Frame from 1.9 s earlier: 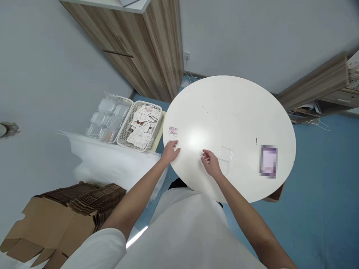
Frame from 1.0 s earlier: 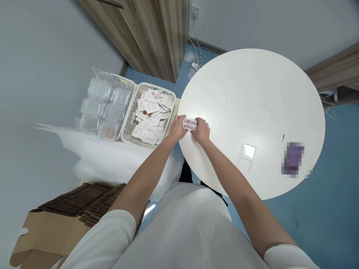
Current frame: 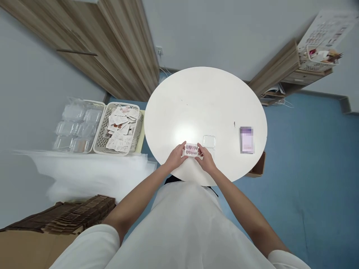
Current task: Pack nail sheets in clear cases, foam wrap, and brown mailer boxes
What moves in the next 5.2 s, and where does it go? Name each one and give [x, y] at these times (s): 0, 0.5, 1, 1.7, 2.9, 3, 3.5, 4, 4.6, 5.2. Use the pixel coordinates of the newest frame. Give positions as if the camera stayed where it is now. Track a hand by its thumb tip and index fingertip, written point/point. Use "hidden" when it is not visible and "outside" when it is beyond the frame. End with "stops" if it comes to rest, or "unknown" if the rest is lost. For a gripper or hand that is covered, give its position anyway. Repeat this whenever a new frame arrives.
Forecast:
pink nail sheet: [191, 149] [209, 157] [209, 154] [209, 155] [218, 158] [218, 158] [218, 159] [214, 159] [178, 145] [155, 128]
clear plastic case: [209, 148] [209, 148] [208, 151] [208, 153] [217, 158] [217, 158] [218, 159] [214, 159] [178, 145] [156, 128]
left hand: [187, 156]/[187, 142] [205, 163]/[204, 150] [205, 161]/[205, 149] [203, 159]/[203, 154] [209, 161]/[207, 155] [209, 161]/[207, 155] [210, 161]/[209, 156] [209, 164]/[206, 160] [175, 151]/[172, 143] [156, 134]/[152, 127]
right hand: [196, 158]/[197, 143] [213, 164]/[213, 151] [212, 161]/[212, 149] [214, 159]/[213, 150] [225, 157]/[221, 151] [226, 156]/[222, 149] [224, 162]/[223, 154] [220, 162]/[218, 154] [183, 149]/[186, 142] [158, 134]/[162, 124]

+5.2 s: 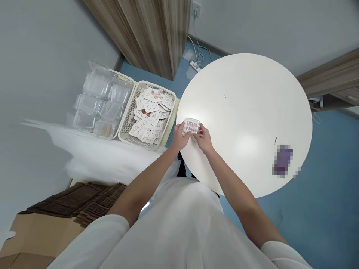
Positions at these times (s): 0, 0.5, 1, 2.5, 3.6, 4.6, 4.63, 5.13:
white foam wrap sheet: [107, 158] [107, 158] [107, 158] [107, 158] [113, 157] [134, 155] [134, 155] [138, 154]
left hand: [190, 132]/[185, 122] [188, 132]/[183, 120] [188, 133]/[182, 122] [155, 186]/[148, 179] [140, 174]/[130, 171] [141, 176]/[130, 177] [140, 176]/[131, 177] [139, 177]/[138, 177]

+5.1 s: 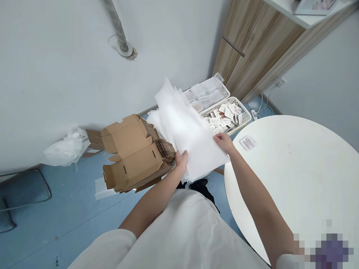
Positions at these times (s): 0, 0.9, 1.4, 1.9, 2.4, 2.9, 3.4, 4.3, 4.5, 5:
white foam wrap sheet: [196, 136] [197, 135] [221, 146] [258, 178] [270, 189] [264, 191] stops
left hand: [186, 151]/[184, 151] [203, 150]/[199, 140] [211, 153]/[201, 146] [243, 175]/[243, 165] [257, 194]/[263, 185] [254, 193]/[263, 186] [251, 207]/[262, 198] [251, 202]/[261, 187] [248, 200]/[257, 185] [244, 166]/[242, 150]
right hand: [214, 137]/[215, 138] [215, 132]/[213, 132] [250, 143]/[247, 142] [293, 209]/[288, 202] [286, 231]/[285, 221] [276, 227]/[277, 218] [261, 224]/[273, 216] unknown

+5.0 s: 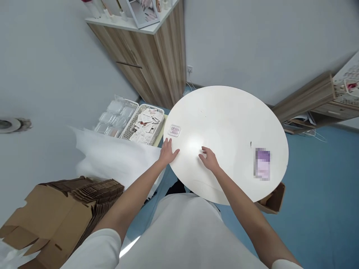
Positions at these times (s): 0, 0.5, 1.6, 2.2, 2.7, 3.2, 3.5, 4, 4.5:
pink nail sheet: [174, 131] [175, 131] [213, 159] [215, 171] [215, 170] [215, 170] [215, 170] [215, 170] hidden
clear plastic case: [174, 131] [175, 131] [213, 159] [214, 171] stops
left hand: [179, 150]/[171, 139] [168, 136]/[167, 129] [205, 165]/[206, 157] [207, 179]/[209, 169] [202, 184]/[204, 175] [200, 178]/[201, 178] [201, 173]/[202, 174] [201, 167]/[201, 169] [207, 175]/[210, 175]
right hand: [200, 155]/[202, 147] [178, 139]/[183, 132] [221, 172]/[220, 159] [224, 185]/[221, 171] [220, 190]/[219, 184] [222, 186]/[220, 185] [226, 184]/[224, 183] [226, 175]/[225, 177] [220, 179]/[218, 176]

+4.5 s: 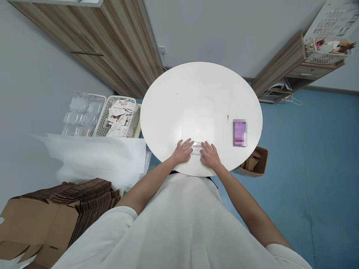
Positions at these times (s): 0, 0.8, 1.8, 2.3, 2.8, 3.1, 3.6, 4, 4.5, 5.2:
clear plastic case: [196, 148] [195, 157] [195, 149] [196, 149] hidden hidden hidden hidden hidden hidden
white foam wrap sheet: [197, 134] [196, 143] [195, 140] [196, 141] [196, 140] [196, 145] [194, 141] [194, 140] [197, 141] [201, 143]
left hand: [189, 155]/[193, 154] [191, 163]/[193, 160] [188, 146]/[189, 146] [186, 145]/[184, 144] [191, 156]/[195, 145] [191, 160]/[195, 150] [186, 146]/[187, 145] [182, 140]/[180, 143] [194, 153]/[196, 143] [197, 160]/[201, 149]
right hand: [202, 156]/[200, 154] [199, 164]/[199, 160] [202, 145]/[200, 144] [207, 146]/[205, 145] [199, 157]/[197, 149] [199, 160]/[197, 151] [199, 146]/[199, 142] [206, 139]/[204, 137] [206, 147]/[215, 140] [211, 148]/[212, 148]

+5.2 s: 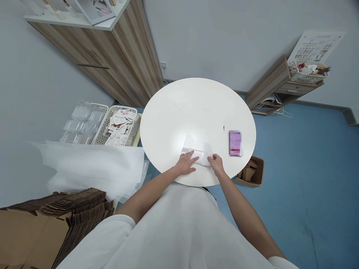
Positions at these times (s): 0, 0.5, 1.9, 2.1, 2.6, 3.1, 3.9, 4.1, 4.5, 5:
white foam wrap sheet: [198, 152] [196, 152] [188, 156] [189, 157] [191, 155] [190, 155] [190, 157] [190, 156] [189, 157] [187, 162]
right hand: [208, 157]/[209, 158] [203, 159]/[201, 155] [194, 169]/[194, 156] [194, 169]/[194, 156] [191, 169]/[192, 156] [191, 162]/[194, 158] [191, 173]/[190, 161] [188, 171]/[188, 160] [188, 169]/[187, 162] [188, 168]/[189, 164]

